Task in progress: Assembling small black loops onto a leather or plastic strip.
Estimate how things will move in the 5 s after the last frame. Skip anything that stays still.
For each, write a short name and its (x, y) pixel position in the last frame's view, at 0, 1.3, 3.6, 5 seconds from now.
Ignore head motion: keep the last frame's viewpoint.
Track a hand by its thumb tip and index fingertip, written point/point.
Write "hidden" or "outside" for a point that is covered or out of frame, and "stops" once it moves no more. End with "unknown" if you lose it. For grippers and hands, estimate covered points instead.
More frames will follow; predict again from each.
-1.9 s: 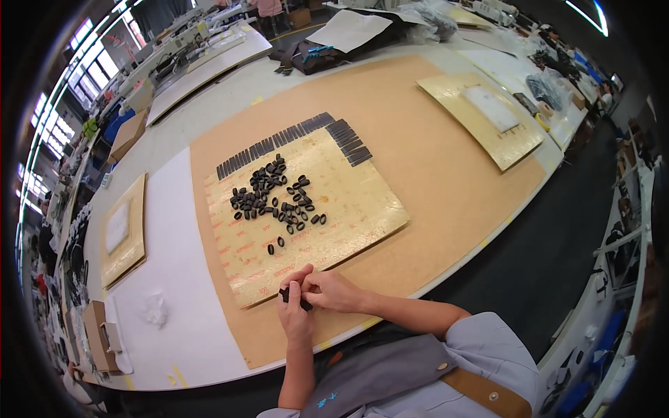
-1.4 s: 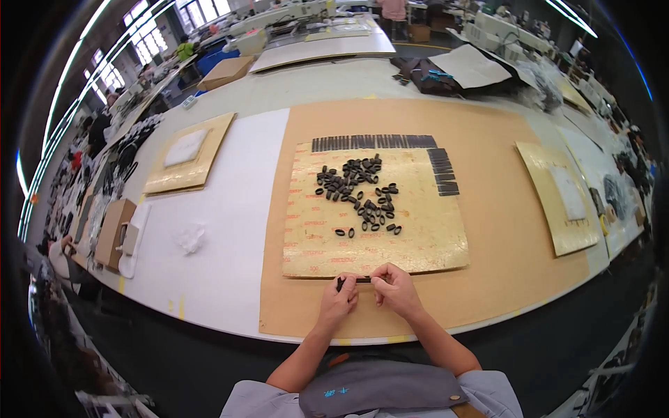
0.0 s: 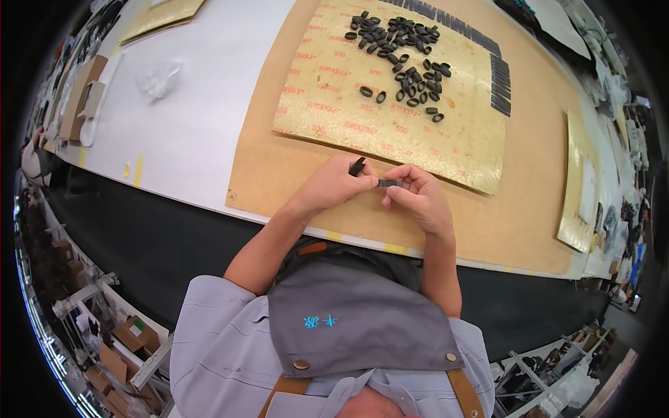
bundle of black strips: (356, 167) (362, 169) (341, 162) (376, 161)
small black strip loop: (389, 183) (381, 186) (390, 160) (443, 106)
left hand: (375, 181)/(370, 187) (377, 183)/(370, 188) (356, 142)/(369, 151) (390, 161)/(386, 166)
right hand: (392, 186)/(389, 180) (388, 185)/(391, 183) (392, 154)/(397, 150) (396, 162)/(394, 164)

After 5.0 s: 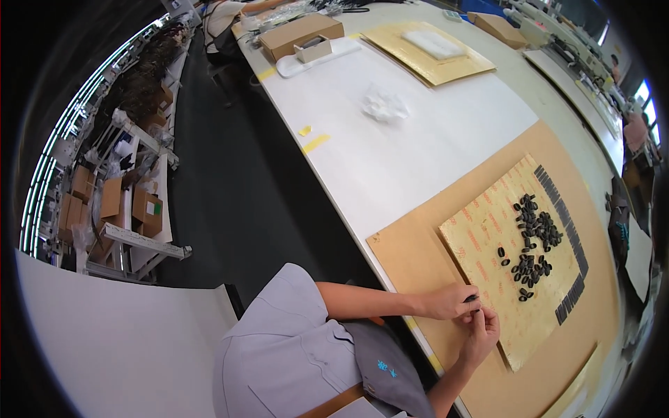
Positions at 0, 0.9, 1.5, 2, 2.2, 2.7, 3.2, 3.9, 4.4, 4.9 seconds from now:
bundle of black strips: (470, 299) (459, 296) (459, 301) (458, 302) (459, 302) (458, 303) (456, 304) (458, 299) (456, 288) (467, 290)
small black strip loop: (474, 311) (462, 313) (461, 320) (457, 320) (457, 320) (456, 320) (456, 318) (459, 316) (505, 287) (516, 292)
left hand: (479, 306)/(472, 307) (466, 310)/(459, 312) (463, 313)/(454, 313) (458, 315)/(450, 314) (459, 314)/(450, 313) (456, 314)/(449, 314) (457, 316)/(451, 315) (461, 314)/(456, 313) (471, 291)/(469, 298) (477, 290)/(482, 293)
right hand: (480, 309)/(478, 309) (470, 317)/(469, 315) (471, 323)/(470, 320) stops

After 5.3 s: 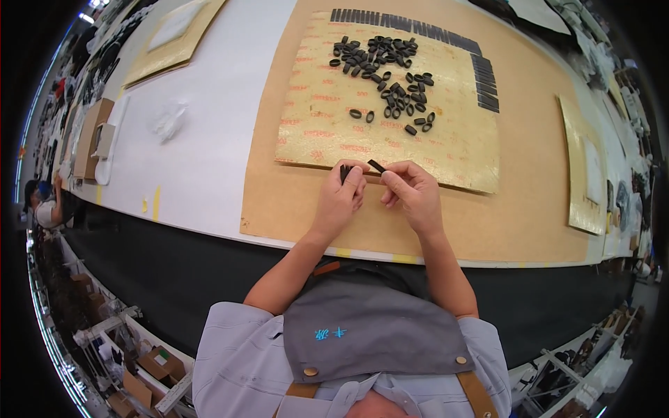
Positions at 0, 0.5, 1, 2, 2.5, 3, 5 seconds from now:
bundle of black strips: (345, 173) (341, 183) (347, 188) (357, 188) (358, 190) (359, 190) (342, 181)
small black strip loop: (377, 166) (367, 184) (373, 197) (380, 199) (379, 200) (378, 199) hidden
left hand: (353, 168)/(359, 169) (361, 183)/(359, 185) (367, 195)/(364, 198) (373, 198)/(369, 204) (372, 198)/(366, 205) (372, 198)/(365, 206) (351, 167)/(365, 164)
right hand: (383, 173)/(381, 172) (376, 186)/(373, 186) (381, 196)/(379, 196) (391, 197)/(385, 195) (386, 198)/(386, 195) (385, 198)/(387, 195) (368, 182)/(370, 184)

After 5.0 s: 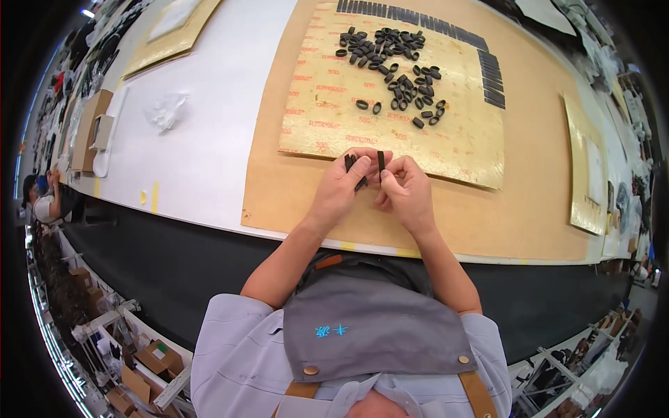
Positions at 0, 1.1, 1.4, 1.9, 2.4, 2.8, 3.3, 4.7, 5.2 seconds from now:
bundle of black strips: (354, 171) (359, 178) (364, 176) (369, 179) (372, 182) (372, 179) (373, 188) (354, 175) (350, 174)
small black strip loop: (382, 163) (386, 188) (394, 189) (393, 192) (390, 195) (390, 192) (387, 200) hidden hidden
left hand: (365, 157)/(378, 155) (381, 187)/(379, 192) (385, 188)/(380, 191) (384, 190)/(380, 195) (384, 193)/(379, 200) (385, 191)/(378, 198) (386, 202)/(384, 203) (366, 164)/(379, 161) (368, 171)/(375, 175)
right hand: (381, 174)/(382, 176) (393, 186)/(393, 187) (400, 191)/(396, 185) (403, 193)/(400, 190) (398, 192)/(400, 190) (397, 190)/(400, 188) (392, 200)/(398, 208) (385, 172)/(386, 173) (389, 176)/(390, 176)

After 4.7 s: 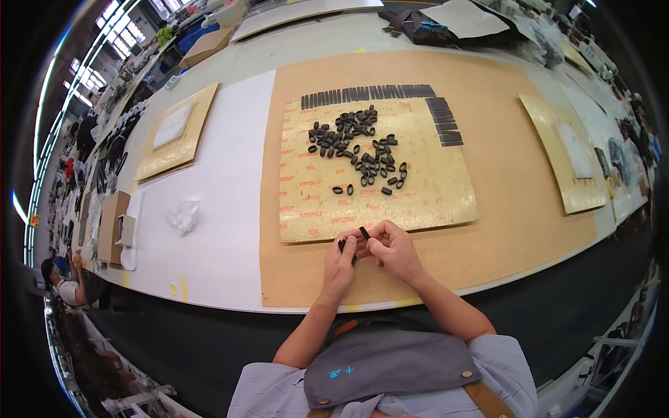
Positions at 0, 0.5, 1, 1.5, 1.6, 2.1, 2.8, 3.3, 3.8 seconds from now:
small black strip loop: (365, 234) (365, 243) (364, 255) (368, 260) (368, 260) (377, 254) stops
left hand: (352, 238)/(364, 232) (355, 243)/(363, 244) (362, 256)/(358, 257) (362, 259)/(361, 263) (363, 259)/(361, 264) (366, 256)/(364, 261) stops
right hand: (370, 240)/(371, 241) (375, 242)/(376, 241) (371, 254)/(370, 253) (372, 256)/(372, 256) (372, 256)/(372, 257) (384, 255)/(377, 249) (379, 253)/(381, 251) stops

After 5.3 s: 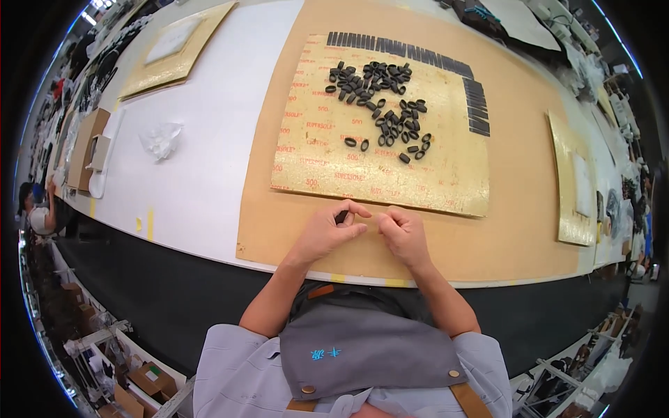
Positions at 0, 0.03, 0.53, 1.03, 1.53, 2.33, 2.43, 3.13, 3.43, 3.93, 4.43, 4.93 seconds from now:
small black strip loop: hidden hidden hidden hidden (374, 110) (368, 218) (366, 219) (363, 216) (364, 214) (367, 214) (364, 203) (363, 206)
left hand: (365, 229)/(368, 217) (365, 228)/(367, 217) (366, 221)/(368, 217) (363, 211)/(362, 210) (361, 210)/(361, 209) (367, 228)/(360, 216) (367, 229)/(360, 217) (358, 206)/(358, 209) (359, 212)/(360, 211) (362, 219)/(364, 208) (362, 215)/(358, 203) (362, 215)/(359, 209)
right hand: (378, 213)/(383, 227) (382, 205)/(387, 219) (388, 127)/(395, 128) (382, 125)/(389, 123) (380, 124)/(382, 119) (378, 214)/(370, 207) (376, 215)/(368, 208) (369, 215)/(366, 208) (371, 212)/(371, 209) (374, 215)/(373, 210) (371, 211)/(370, 206) (367, 215)/(369, 210)

